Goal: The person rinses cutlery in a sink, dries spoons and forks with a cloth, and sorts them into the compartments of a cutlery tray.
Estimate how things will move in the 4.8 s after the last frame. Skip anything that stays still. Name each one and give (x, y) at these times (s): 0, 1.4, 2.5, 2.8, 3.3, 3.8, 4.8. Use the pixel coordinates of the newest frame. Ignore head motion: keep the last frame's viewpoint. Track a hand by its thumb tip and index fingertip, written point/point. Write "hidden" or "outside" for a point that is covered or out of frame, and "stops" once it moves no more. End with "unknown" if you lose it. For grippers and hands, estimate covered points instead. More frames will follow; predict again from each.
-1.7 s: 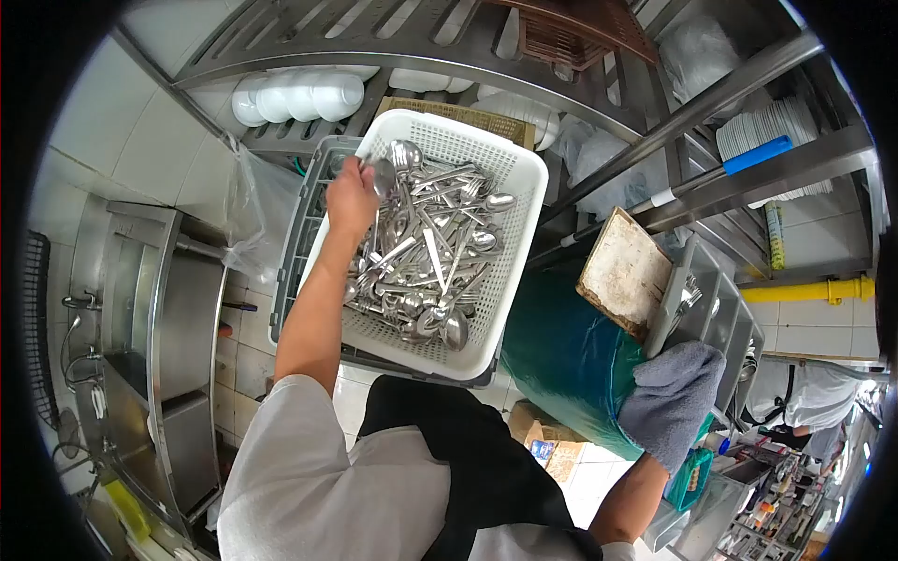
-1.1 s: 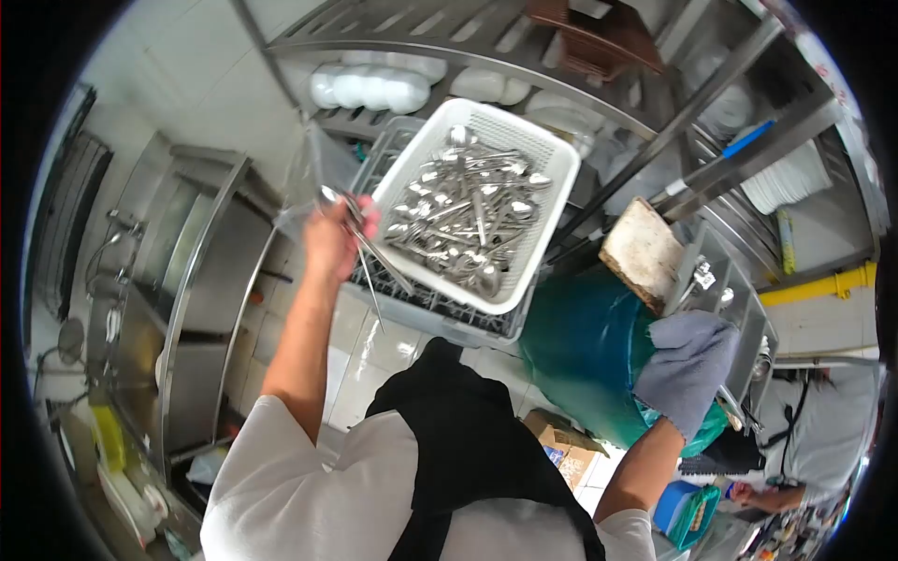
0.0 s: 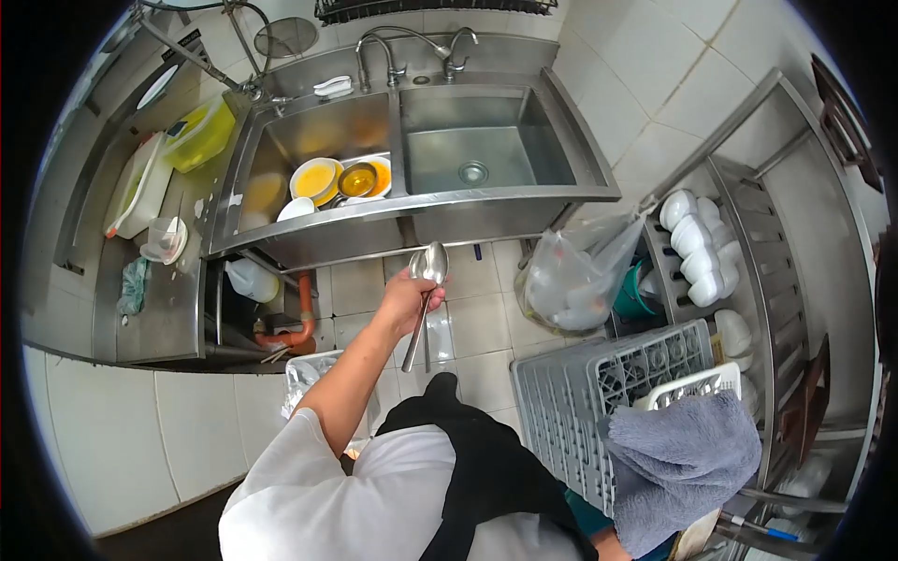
grey-blue cloth: (681, 463) (681, 176) (637, 276) (636, 377) outside outside outside
metal spoon: (427, 295) (459, 138) (461, 164) (481, 141) (563, 195) (504, 318) (550, 494)
left hand: (433, 280)/(435, 268) (452, 136)/(453, 134) (465, 166)/(463, 167) (474, 143)/(471, 144) (564, 200)/(556, 199) (503, 320)/(496, 320) (548, 495)/(544, 491)
right hand: (696, 453)/(708, 442) (655, 164)/(680, 152) (612, 249)/(672, 269) (624, 344)/(688, 372) (567, 532)/(598, 552) outside outside

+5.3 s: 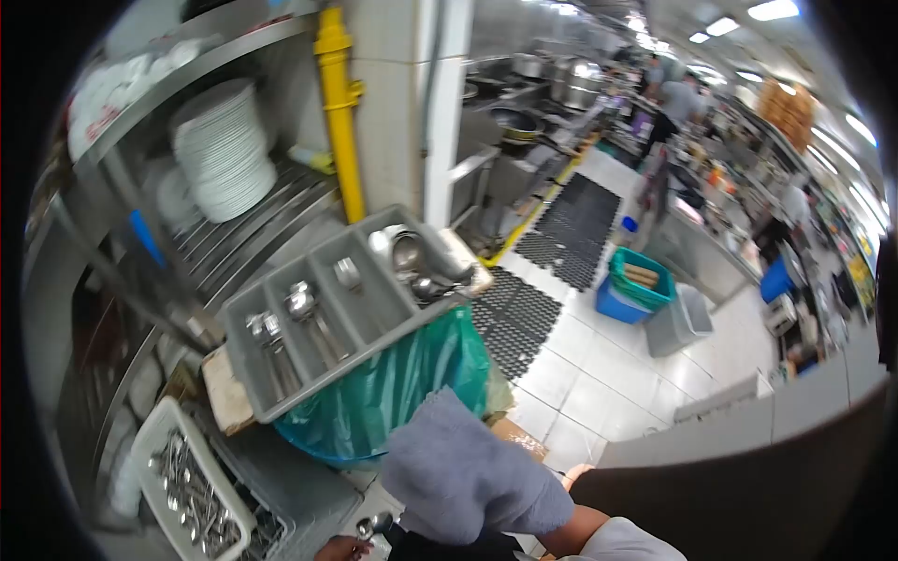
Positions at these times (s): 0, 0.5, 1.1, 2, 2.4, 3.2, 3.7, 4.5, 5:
grey-blue cloth: (463, 474) (413, 477) (380, 533) (366, 502) outside (338, 547) (403, 532) (420, 478) (376, 530)
metal spoon: (373, 527) outside (350, 546) (314, 518) (294, 504) (305, 478) (322, 415) (381, 332) (343, 293)
metal spoon: hidden hidden outside outside outside (309, 551) (323, 533) (331, 514) (340, 496)
left hand: (365, 544)/(365, 549) outside outside outside outside outside/(333, 557) (349, 545)/(361, 549) (341, 546)/(356, 536) (360, 528)/(378, 530)
right hand: (422, 500)/(408, 474) (395, 498)/(372, 495) (349, 526)/(326, 503) (345, 518)/(318, 492) outside (295, 522)/(292, 506) (377, 527)/(387, 509) (379, 468)/(394, 444) (354, 518)/(348, 504)

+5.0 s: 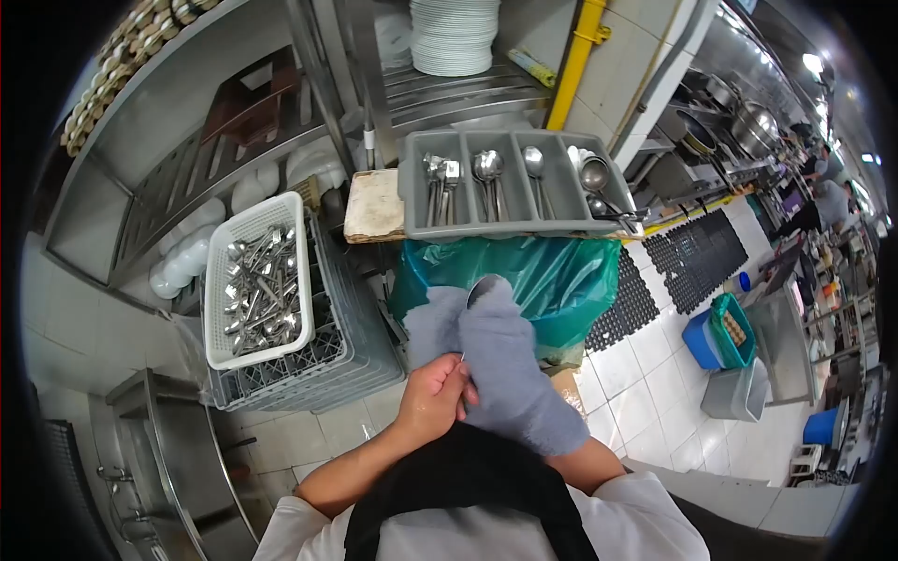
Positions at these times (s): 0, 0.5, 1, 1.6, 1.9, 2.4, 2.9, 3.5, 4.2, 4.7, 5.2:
grey-blue cloth: (494, 359) (525, 340) (467, 384) (477, 394) (499, 381) (494, 322) (495, 259) (451, 225) (451, 228) (458, 228) (412, 241)
metal spoon: (474, 316) (475, 366) (460, 323) (450, 283) (459, 277) hidden hidden hidden hidden hidden hidden
left hand: (464, 360)/(474, 372) (468, 388)/(475, 393) (450, 392)/(454, 406) (471, 416)/(467, 426) (423, 401)/(426, 402) (408, 454)/(402, 457) (377, 412)/(379, 409) (266, 266)/(270, 263) (277, 260)/(278, 257) (243, 252)/(244, 253) (234, 454)/(232, 450)
right hand: (479, 339)/(488, 320) (483, 348)/(494, 330) (432, 383)/(447, 365) (422, 361)/(451, 341) (462, 358)/(476, 343) (463, 315)/(457, 276) (462, 231)/(466, 211) (422, 222)/(436, 188) (432, 208)/(441, 190) (432, 217)/(448, 196) (390, 252)/(392, 208)

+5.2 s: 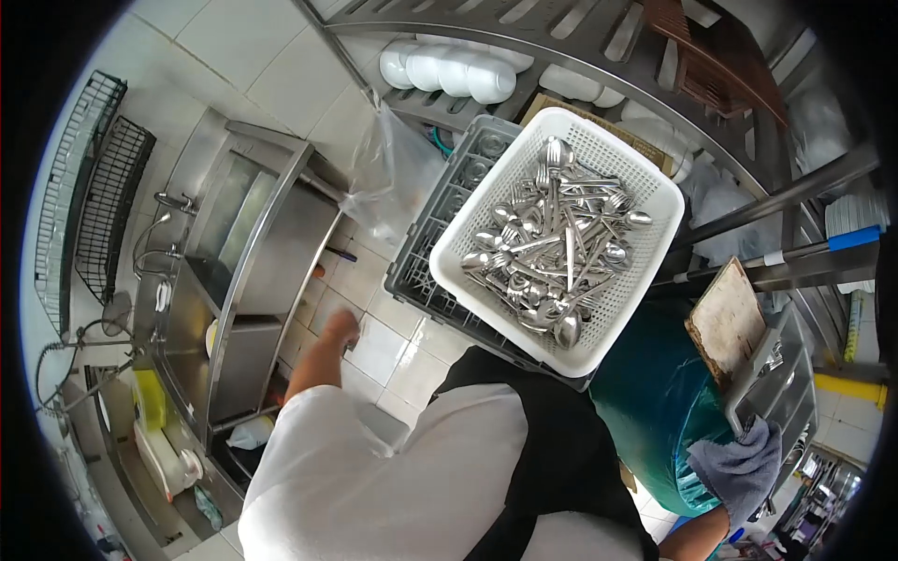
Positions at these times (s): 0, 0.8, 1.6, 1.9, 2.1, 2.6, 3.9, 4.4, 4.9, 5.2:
small metal utensil: hidden hidden (577, 126) (529, 177) (515, 240) hidden hidden hidden hidden hidden
small metal spoon: hidden hidden hidden hidden hidden hidden hidden (529, 201) (414, 144) (351, 208)
left hand: (349, 320)/(347, 310) (583, 180)/(586, 169) (585, 144)/(583, 134) (548, 174)/(541, 172) (519, 225)/(512, 215) (561, 239)/(562, 225) (542, 196)/(536, 192) (537, 202)/(533, 193) (416, 169)/(409, 167) (352, 222)/(347, 223)
right hand: (722, 439)/(756, 418) (754, 434)/(774, 426) (755, 435)/(772, 431) (755, 434)/(774, 428) (756, 437)/(776, 427) (754, 436)/(774, 429) (755, 439)/(778, 426) (755, 438)/(777, 430) (729, 441)/(768, 418) (721, 439)/(762, 417)

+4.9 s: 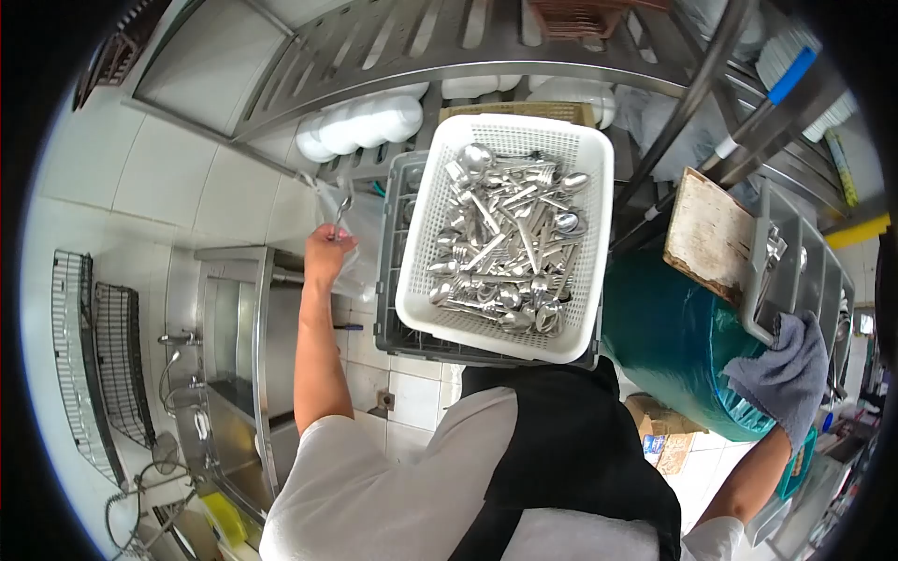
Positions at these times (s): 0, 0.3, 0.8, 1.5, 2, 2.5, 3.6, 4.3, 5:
small metal spoon: (341, 216) (322, 290) hidden hidden hidden hidden hidden hidden hidden
bunch of spoons and forks: hidden hidden hidden (474, 148) (546, 273) (544, 300) (429, 191) (471, 162) (545, 172)
left hand: (353, 236)/(346, 237) (328, 302)/(324, 304) (397, 203)/(406, 211) (468, 173)/(463, 175) (522, 261)/(533, 255) (533, 277)/(532, 273) (470, 204)/(466, 206) (500, 186)/(489, 196) (545, 192)/(532, 185)
right hand: (758, 357)/(790, 314) (747, 360)/(781, 318) (767, 345)/(788, 319) (784, 338)/(801, 323) (782, 340)/(798, 324) (786, 339)/(802, 323) (777, 342)/(801, 319) (783, 337)/(803, 324) (791, 336)/(807, 322)

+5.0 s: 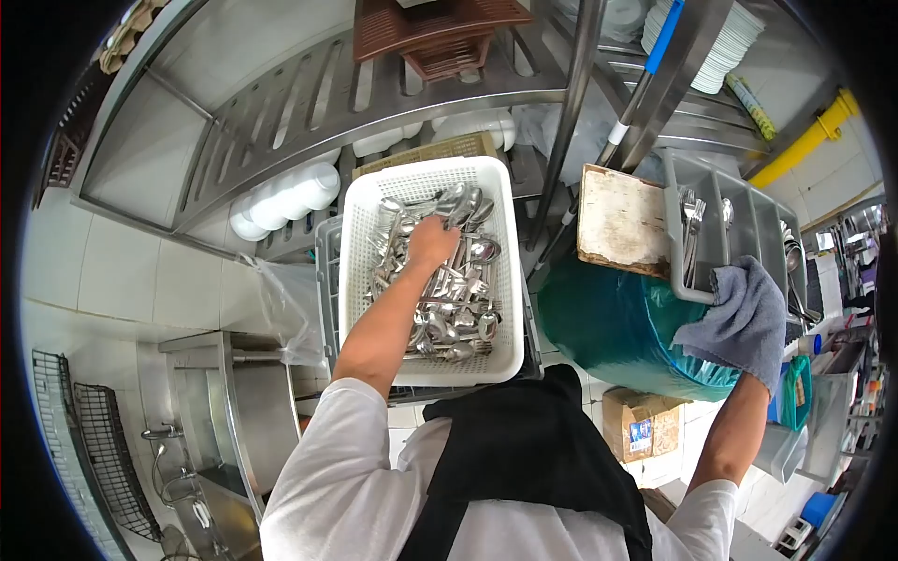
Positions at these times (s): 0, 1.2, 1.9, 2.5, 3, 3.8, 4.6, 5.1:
bunch of spoons and forks: (452, 209) (378, 196) (403, 200) (412, 199) (409, 199) (405, 197) (367, 213) (376, 256)
left hand: (455, 228)/(442, 224) (398, 196)/(396, 209) (419, 206)/(422, 218) (434, 204)/(405, 217) (432, 203)/(396, 214) (423, 211)/(395, 211) (388, 214)/(359, 217) (398, 257)/(393, 253)

